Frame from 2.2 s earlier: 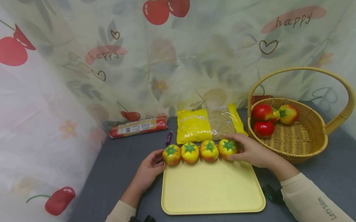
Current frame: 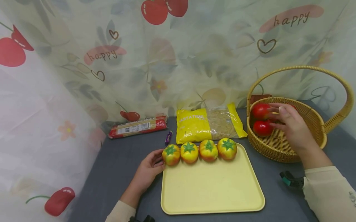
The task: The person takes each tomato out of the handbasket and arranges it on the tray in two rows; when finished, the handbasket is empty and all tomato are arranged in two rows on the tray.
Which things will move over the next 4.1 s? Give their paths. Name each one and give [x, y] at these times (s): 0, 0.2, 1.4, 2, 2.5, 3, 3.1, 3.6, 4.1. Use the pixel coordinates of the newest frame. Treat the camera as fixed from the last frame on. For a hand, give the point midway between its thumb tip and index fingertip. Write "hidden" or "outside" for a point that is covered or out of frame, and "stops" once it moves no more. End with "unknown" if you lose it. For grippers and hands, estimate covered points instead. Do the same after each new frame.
yellow-red tomato: [261, 112] [261, 112] [261, 112] [261, 110] [264, 109] [267, 111] [267, 112] [258, 121] [235, 138]
right hand: [270, 108] [272, 108] [264, 103] [255, 108] [262, 105] [263, 107] [261, 108] [250, 117] [228, 138]

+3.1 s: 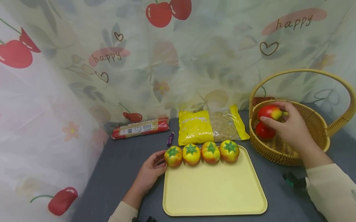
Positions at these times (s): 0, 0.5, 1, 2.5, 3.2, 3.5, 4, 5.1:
yellow-red tomato: [270, 114] [261, 124] [237, 140] [191, 177] [177, 180] [176, 180] [174, 179] [172, 180]
right hand: [264, 111] [253, 120] [230, 140] [186, 174] [173, 177] [171, 178] [170, 177] [174, 168]

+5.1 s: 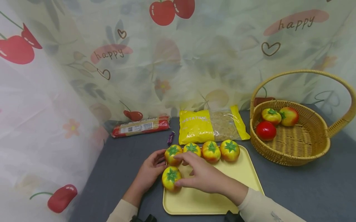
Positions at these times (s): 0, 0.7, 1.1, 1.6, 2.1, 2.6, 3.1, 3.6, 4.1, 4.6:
right hand: [175, 166] [201, 145] [222, 131] [254, 115] [272, 111] [280, 110] [268, 116] [258, 127] [261, 128] [263, 121]

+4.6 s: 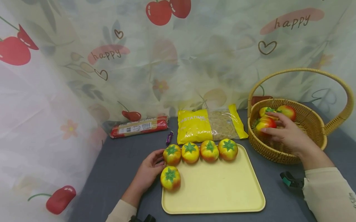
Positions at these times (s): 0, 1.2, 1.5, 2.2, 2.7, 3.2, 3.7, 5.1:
yellow-red tomato: [265, 126] [253, 121] [241, 129] [214, 149] [199, 165] [194, 175] [192, 176] [191, 175]
right hand: [260, 120] [249, 118] [237, 127] [212, 146] [196, 161] [190, 170] [190, 172] [193, 161]

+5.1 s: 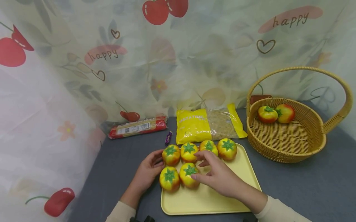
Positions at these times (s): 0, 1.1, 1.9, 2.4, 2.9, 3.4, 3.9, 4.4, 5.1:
yellow-red tomato: [268, 114] [268, 114] [268, 114] [268, 114] [268, 114] [268, 114] [268, 114] [260, 117] [260, 114]
right hand: [192, 162] [218, 131] [261, 100] [278, 86] [274, 82] [270, 83] [264, 93] [255, 113] [253, 112]

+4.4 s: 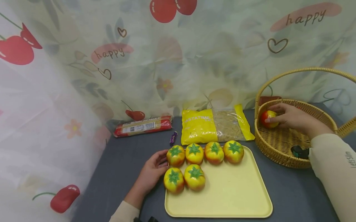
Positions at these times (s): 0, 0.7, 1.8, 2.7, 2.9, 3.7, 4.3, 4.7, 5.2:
yellow-red tomato: [269, 119] [269, 117] [275, 111] [245, 149] [237, 160] [221, 175] [216, 175] stops
right hand: [264, 114] [262, 114] [267, 108] [240, 146] [233, 156] [216, 171] [212, 171] [216, 168] [231, 146]

